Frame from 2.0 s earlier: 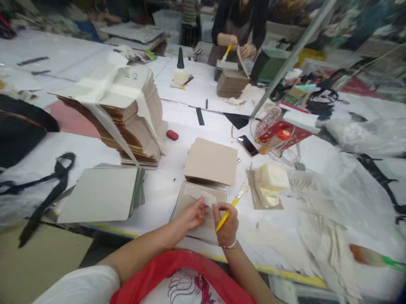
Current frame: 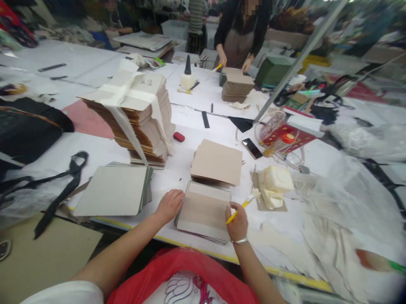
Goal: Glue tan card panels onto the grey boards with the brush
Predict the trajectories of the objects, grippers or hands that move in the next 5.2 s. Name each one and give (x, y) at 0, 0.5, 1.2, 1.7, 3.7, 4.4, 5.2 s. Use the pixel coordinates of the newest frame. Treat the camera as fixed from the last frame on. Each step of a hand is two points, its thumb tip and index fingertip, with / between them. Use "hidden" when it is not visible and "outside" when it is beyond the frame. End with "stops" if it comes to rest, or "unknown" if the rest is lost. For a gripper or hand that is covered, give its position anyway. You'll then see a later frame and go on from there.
yellow-handled glue brush: (239, 211) (227, 204) (188, 210) (196, 212) (261, 179) (245, 152) (261, 197)
grey board: (113, 190) (113, 190) (111, 192) (157, 203) (209, 215) stops
tan card panel: (217, 162) (217, 162) (217, 162) (217, 162) (217, 162) (217, 162) (214, 151)
left hand: (183, 201)/(187, 195) (193, 196)/(193, 196) (121, 218)/(128, 209) (164, 235)/(177, 230) (222, 187)/(227, 178) (221, 177)/(223, 174) (212, 170)/(212, 167)
right hand: (229, 210)/(232, 204) (223, 207)/(222, 202) (179, 219)/(177, 213) (184, 219)/(188, 215) (249, 171)/(242, 171) (242, 148)/(239, 152) (254, 195)/(253, 191)

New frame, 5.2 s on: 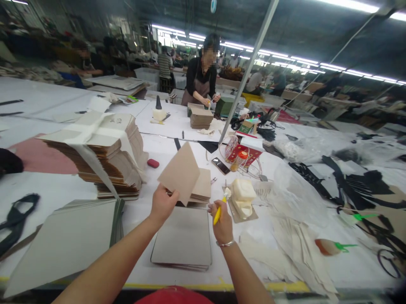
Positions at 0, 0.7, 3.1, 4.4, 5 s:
yellow-handled glue brush: (221, 207) (216, 241) hidden (205, 227) (208, 215)
off-white cloth strip: hidden hidden hidden (176, 234) (184, 213)
tan card panel: (180, 173) (182, 230) (176, 234) stops
left hand: (177, 190)/(177, 188) (155, 236)/(155, 245) (160, 234)/(164, 233) (169, 239)/(170, 238) (167, 211)/(165, 214)
right hand: (215, 206)/(215, 203) (208, 239)/(210, 236) unknown

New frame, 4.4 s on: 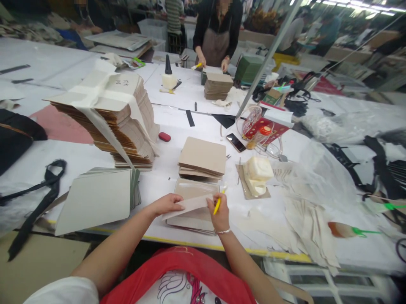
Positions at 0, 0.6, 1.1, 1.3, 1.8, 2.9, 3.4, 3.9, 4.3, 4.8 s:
yellow-handled glue brush: (219, 201) (222, 190) (222, 189) (231, 191) (207, 198) (246, 195) (198, 143) (236, 147) (244, 190) (232, 195)
off-white cloth strip: (190, 204) (198, 186) (198, 186) (198, 186) (198, 186) hidden hidden hidden hidden hidden
grey board: (97, 200) (97, 200) (97, 200) (97, 200) (93, 200) (198, 207) stops
tan card panel: (203, 155) (203, 155) (203, 155) (203, 155) (203, 155) (203, 155) (203, 155) (203, 155) (203, 155) (205, 170)
left hand: (184, 208)/(185, 207) (181, 183)/(179, 186) (181, 183)/(178, 185) (167, 183)/(168, 181) (109, 222)/(114, 211) (189, 225)/(192, 212) (213, 180)/(215, 165) (211, 168)/(212, 162) (212, 173)/(210, 167) (203, 181)/(200, 172)
right hand: (209, 200)/(214, 197) (214, 189)/(217, 187) (215, 188)/(219, 185) (220, 190)/(227, 187) (197, 202)/(199, 197) (238, 192)/(242, 185) (194, 138)/(195, 143) (232, 146)/(233, 146) (239, 189)/(236, 182) (224, 191)/(227, 189)

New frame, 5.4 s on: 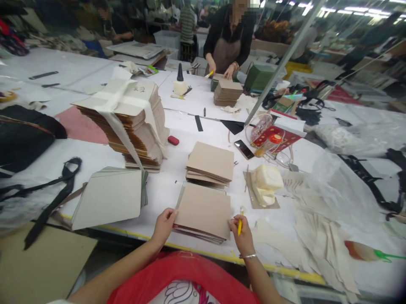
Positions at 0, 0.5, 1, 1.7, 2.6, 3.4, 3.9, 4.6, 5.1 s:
yellow-handled glue brush: (241, 221) (233, 216) (234, 216) (230, 205) hidden (260, 238) (261, 231) (231, 200) (228, 196)
off-white cloth strip: hidden hidden hidden hidden hidden hidden (250, 226) (206, 192) (205, 190)
left hand: (176, 211)/(177, 216) (177, 208)/(176, 213) (179, 209)/(177, 213) (179, 210)/(183, 205) (187, 214)/(187, 213) (195, 215)/(197, 209) (229, 232)/(232, 207) (191, 191)/(186, 195) (188, 188)/(184, 192)
right hand: (230, 221)/(235, 219) (224, 214)/(228, 212) (226, 214)/(229, 212) (226, 203)/(226, 196) unknown

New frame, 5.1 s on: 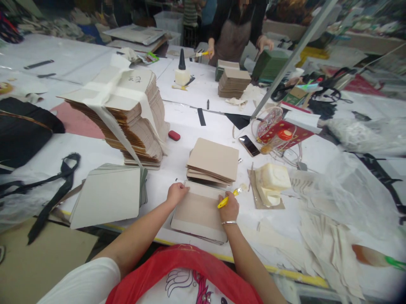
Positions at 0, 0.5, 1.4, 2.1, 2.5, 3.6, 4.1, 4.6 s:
yellow-handled glue brush: (230, 197) (231, 199) (200, 221) (256, 197) (209, 149) (257, 172) (203, 160) (260, 185)
grey board: (108, 197) (108, 197) (138, 211) (205, 214) (204, 217) stops
tan card panel: (214, 158) (214, 158) (214, 158) (214, 158) (214, 158) (214, 158) (214, 158) (216, 146)
left hand: (188, 188)/(184, 192) (185, 187)/(181, 190) (148, 234)/(157, 226) (201, 239)/(205, 227) (221, 186)/(224, 173) (220, 180)/(218, 175) unknown
right hand: (221, 196)/(225, 193) (224, 196)/(229, 193) (188, 226)/(191, 218) (253, 194)/(249, 185) (208, 141)/(208, 148) (251, 171)/(248, 167) (197, 158)/(196, 161) (256, 180)/(256, 178)

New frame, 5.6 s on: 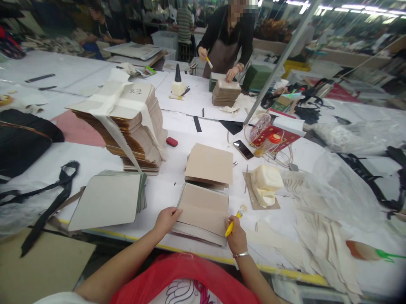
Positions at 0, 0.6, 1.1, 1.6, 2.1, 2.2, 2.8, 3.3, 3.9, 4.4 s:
yellow-handled glue brush: (235, 221) (233, 220) (240, 215) (216, 196) (240, 242) (245, 251) (260, 248) (248, 229) (234, 197) (231, 195)
off-white cloth strip: hidden hidden hidden hidden hidden hidden (250, 251) (226, 230) (205, 196) (205, 193)
left hand: (180, 210)/(175, 219) (182, 209)/(174, 218) (182, 209)/(172, 210) (196, 220)/(200, 214) (196, 224)/(200, 218) (196, 224)/(200, 218) (219, 243)/(227, 226) (225, 229)/(217, 226) (191, 193)/(185, 197) (189, 189)/(184, 193)
right hand: (227, 221)/(228, 220) (228, 220)/(228, 219) (230, 217)/(235, 214) (213, 192)/(212, 193) unknown

